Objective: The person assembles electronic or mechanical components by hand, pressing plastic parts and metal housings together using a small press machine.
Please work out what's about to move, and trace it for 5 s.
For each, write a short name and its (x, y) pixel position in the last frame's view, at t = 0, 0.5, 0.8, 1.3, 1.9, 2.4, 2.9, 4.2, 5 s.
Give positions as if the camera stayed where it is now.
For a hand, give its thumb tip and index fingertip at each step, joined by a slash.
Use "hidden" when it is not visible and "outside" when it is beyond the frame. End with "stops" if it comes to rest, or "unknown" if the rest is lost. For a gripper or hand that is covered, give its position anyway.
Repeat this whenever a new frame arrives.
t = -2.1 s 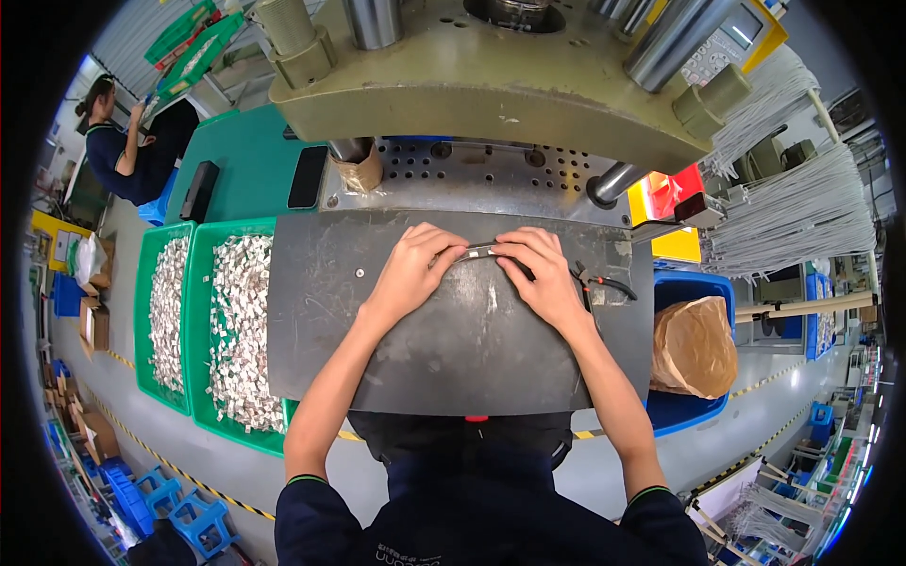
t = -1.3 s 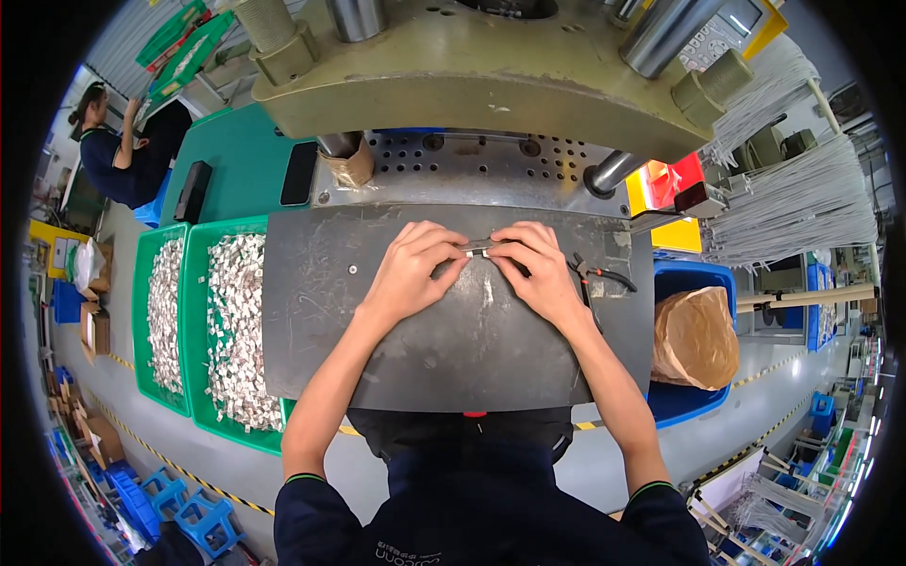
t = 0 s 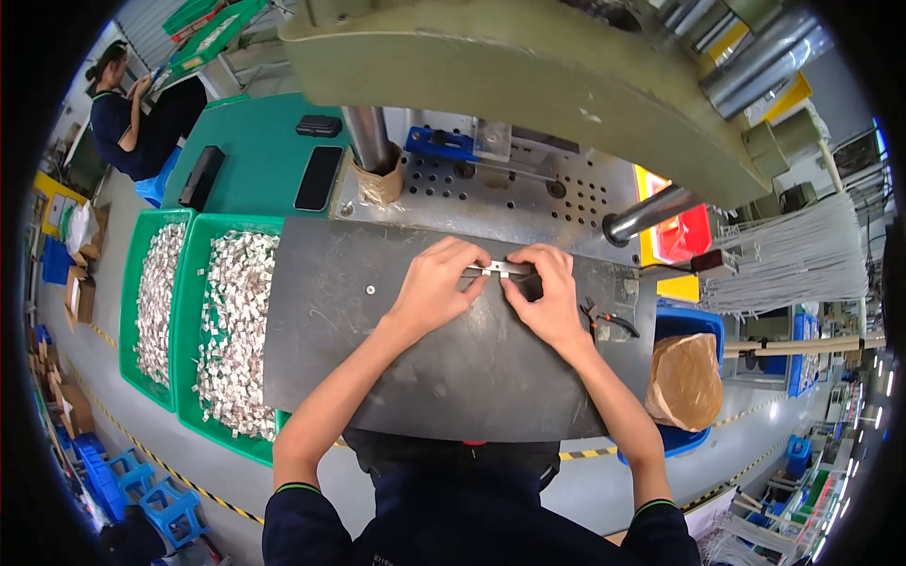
metal insert bar with wired connectors: (497, 267) (495, 264) (487, 264) (487, 264) (487, 264) (487, 264) (487, 264) (493, 302) (483, 317)
metal insert bar: hidden hidden hidden hidden (491, 330) (491, 311) (489, 315) (483, 382) (483, 382)
steel mold top block: hidden hidden (525, 156) (490, 356) (587, 270) (601, 276) stops
steel mold base plate: hidden hidden hidden hidden (489, 338) (487, 320) stops
left hand: (479, 278)/(480, 266) (482, 277)/(478, 253) (443, 292)/(432, 264) (456, 376)/(468, 334) (467, 359)/(464, 319) (457, 327)/(459, 298) (447, 324)/(463, 302) (464, 313)/(477, 298) (458, 329)/(483, 311)
right hand: (509, 276)/(519, 256) (553, 116)/(561, 93) (509, 180)/(535, 147) (478, 373)/(492, 329) (567, 288)/(598, 257) (538, 314)/(539, 282) (518, 329)/(521, 314) (520, 316)/(509, 302) (508, 333)/(499, 315)

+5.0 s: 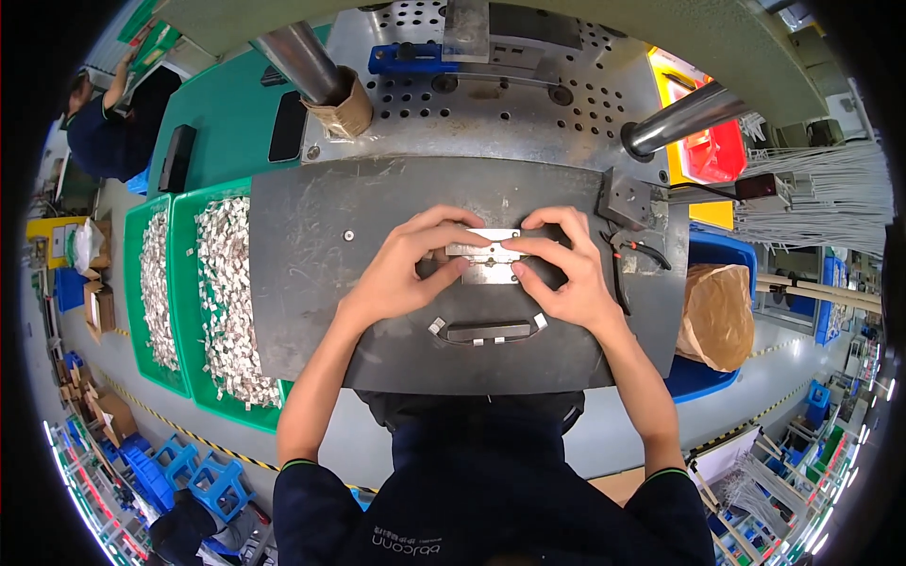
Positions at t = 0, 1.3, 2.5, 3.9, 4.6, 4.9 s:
steel mold top block: (626, 198) (626, 198) (626, 198) (551, 324) (536, 383) (487, 379)
black and orange cutting pliers: (627, 256) (627, 256) (627, 256) (595, 344) (705, 333) (729, 357)
left hand: (459, 267)/(485, 245) (457, 259)/(491, 228) (469, 254)/(469, 237) (552, 361)/(546, 290) (537, 400)/(524, 355) (474, 399)/(500, 361)
right hand: (518, 267)/(506, 248) (521, 267)/(502, 238) (503, 269)/(507, 228) (578, 353)/(575, 363) (691, 341)/(674, 343) (739, 337)/(726, 341)

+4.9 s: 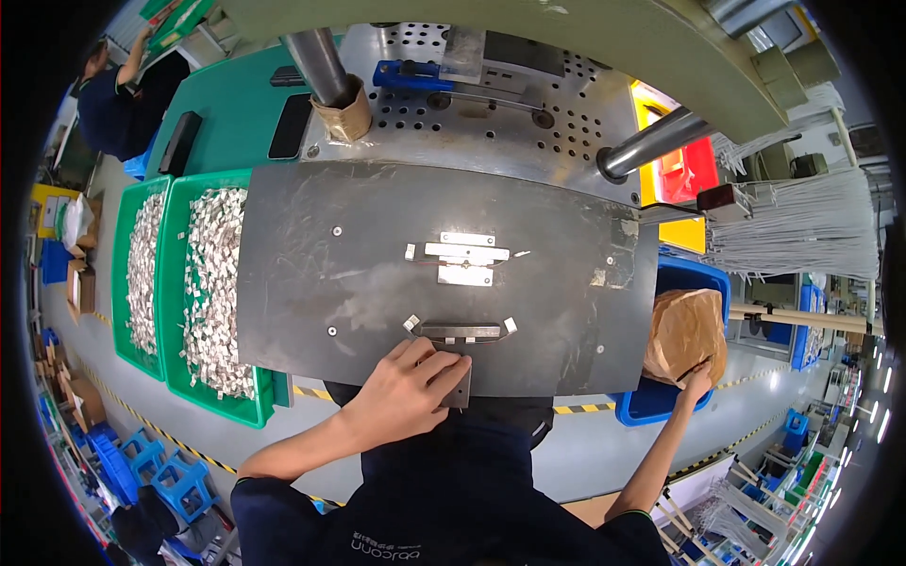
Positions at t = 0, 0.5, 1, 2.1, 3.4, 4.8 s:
steel mold top block: (450, 382) (468, 373) (472, 383) (462, 266) hidden hidden
black and orange cutting pliers: (694, 371) (586, 298) stops
left hand: (438, 403)/(463, 364) (450, 398)/(469, 357) (449, 402)/(461, 368) (446, 298)/(451, 240) (508, 82)/(506, 43) (433, 211)/(437, 207)
right hand: (703, 351)/(690, 356) (526, 357)/(536, 337) (483, 402)/(468, 378) (472, 299)/(466, 255) (523, 84)/(534, 60) (503, 53)/(513, 38)

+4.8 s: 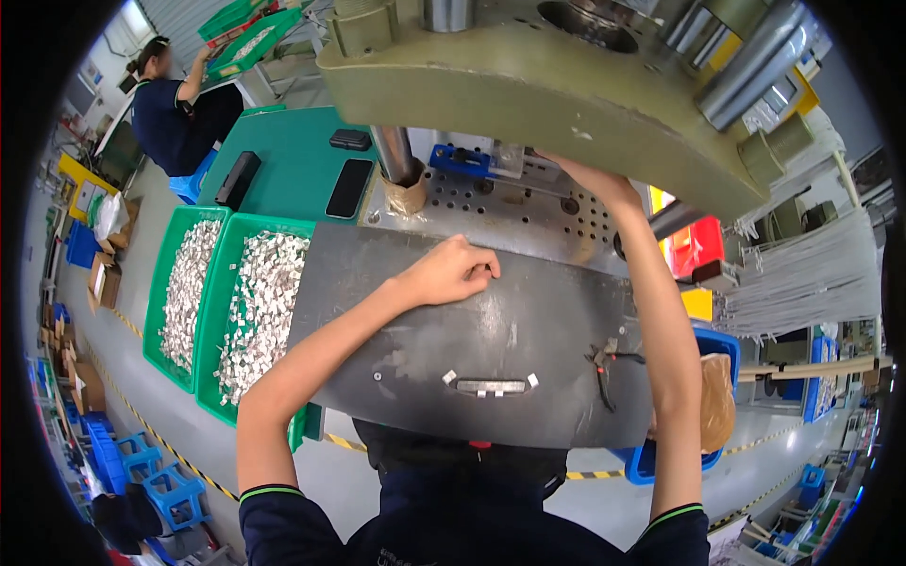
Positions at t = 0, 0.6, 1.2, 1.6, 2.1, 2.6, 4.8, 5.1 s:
short wire with white connectors: (462, 389) (462, 389) (462, 389) (456, 383) (459, 383) (477, 402) hidden hidden
short wire with white connectors: hidden hidden hidden hidden hidden hidden (388, 361) (444, 357)
short wire with white connectors: hidden hidden hidden hidden hidden hidden (446, 347) (523, 355)
left hand: (484, 280)/(487, 276) (380, 438)/(373, 433) (430, 454)/(427, 452) (469, 398)/(468, 393) (472, 393)/(469, 389) (473, 411)/(470, 403) (380, 351)/(392, 346) (457, 363)/(461, 355)
right hand: (552, 144)/(560, 128) (566, 469)/(564, 477) (522, 479)/(527, 483) (504, 403)/(508, 399) (507, 396)/(509, 391) (510, 408)/(511, 405) (457, 384)/(456, 354) (543, 358)/(539, 344)

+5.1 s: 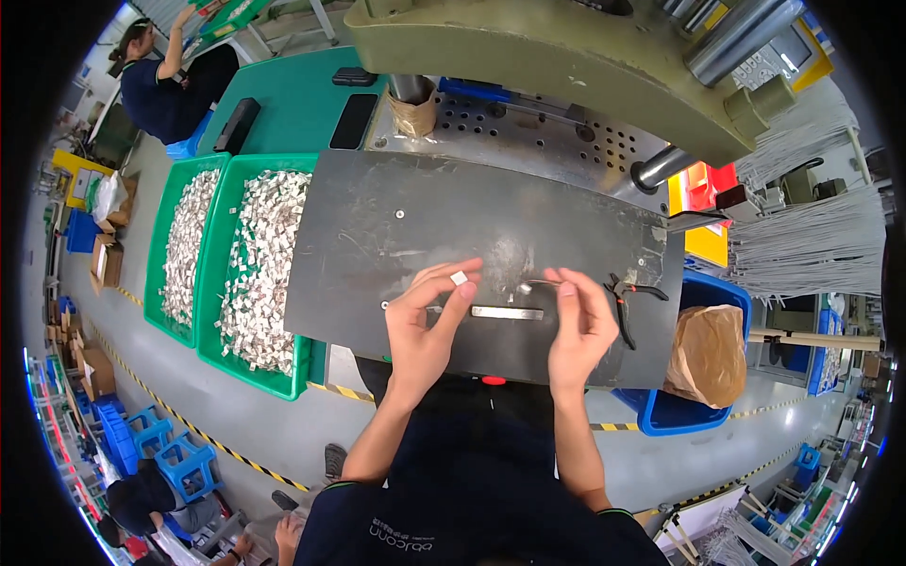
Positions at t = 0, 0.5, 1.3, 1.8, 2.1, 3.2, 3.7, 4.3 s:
short wire with white connectors: (456, 283) (475, 313) (501, 354) (502, 355) (507, 341) (512, 339) (509, 333) (493, 338)
short wire with white connectors: (538, 283) (501, 250) (501, 250) (501, 250) (501, 250) (564, 248) (552, 294) (546, 323)
left hand: (470, 288)/(474, 281) (514, 338)/(521, 319) (498, 353)/(496, 340) (481, 324)/(479, 311) (488, 323)/(482, 318) (497, 321)/(483, 318) (491, 317)/(477, 312) (484, 316)/(473, 308)
right hand: (561, 284)/(556, 269) (521, 348)/(525, 312) (496, 377)/(498, 364) (506, 344)/(504, 335) (514, 327)/(518, 317) (555, 264)/(550, 264) (535, 303)/(534, 298) (520, 327)/(549, 266)

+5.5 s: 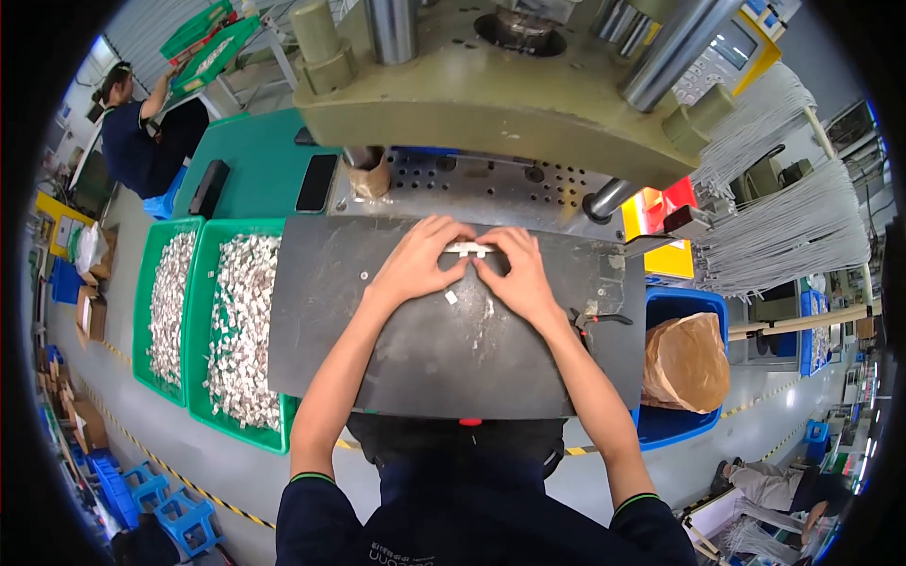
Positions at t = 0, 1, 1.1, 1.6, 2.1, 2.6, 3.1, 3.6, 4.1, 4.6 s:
metal insert bar: (469, 248) (476, 245) (475, 247) (470, 248) (470, 248) (470, 249) (477, 234) stops
steel mold top block: hidden hidden hidden hidden hidden hidden hidden hidden (501, 272) (492, 321)
short wire with white connectors: (452, 283) (452, 257) (443, 267) (440, 258) (436, 262) (450, 256) (460, 243) (453, 246) (445, 250) hidden
short wire with white connectors: (486, 255) (486, 254) (487, 256) (497, 259) (497, 260) (488, 258) (490, 241) (506, 241) stops
left hand: (463, 260)/(466, 238) (454, 262)/(452, 255) (451, 262)/(449, 255) (427, 268)/(428, 258) (432, 241)/(426, 229) (451, 258)/(449, 242) (463, 250)/(464, 237) (468, 242)/(469, 231) (445, 325)/(451, 298) (456, 214)/(463, 186)
right hand: (477, 263)/(480, 242) (485, 263)/(489, 254) (488, 264)/(491, 255) (509, 268)/(517, 260) (509, 257)/(513, 250) (488, 266)/(490, 251) (483, 247)/(488, 219) (515, 103)/(525, 86) (491, 298)/(507, 250) (480, 345)/(488, 298)

